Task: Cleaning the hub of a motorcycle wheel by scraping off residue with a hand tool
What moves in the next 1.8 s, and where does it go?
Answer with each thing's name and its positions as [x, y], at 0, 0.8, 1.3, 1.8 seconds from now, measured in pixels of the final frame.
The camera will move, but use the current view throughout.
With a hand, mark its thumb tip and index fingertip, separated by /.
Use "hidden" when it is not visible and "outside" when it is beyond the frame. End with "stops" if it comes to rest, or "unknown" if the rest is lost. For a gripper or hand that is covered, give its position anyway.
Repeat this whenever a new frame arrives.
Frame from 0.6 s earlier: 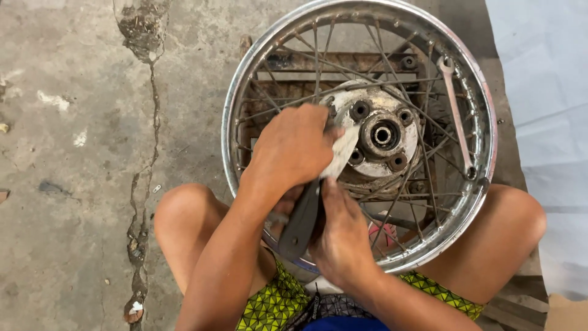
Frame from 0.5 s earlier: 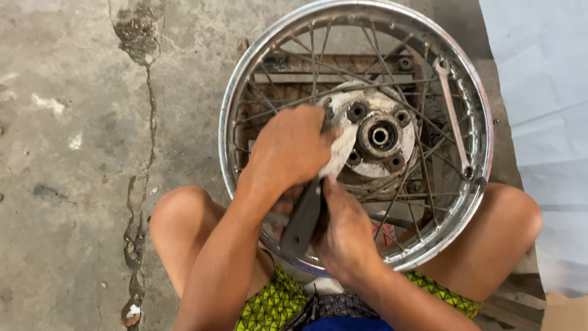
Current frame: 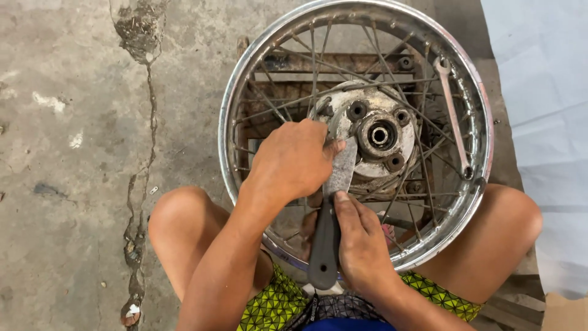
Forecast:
black-handled scraper knife: [332, 210] [342, 221] [353, 227] [346, 216]
left hand: [335, 147]/[315, 156] [335, 156]/[314, 162] [341, 160]/[320, 171] [337, 149]/[315, 162]
right hand: [341, 195]/[314, 204] [348, 204]/[327, 225] [355, 209]/[334, 230] [346, 198]/[327, 217]

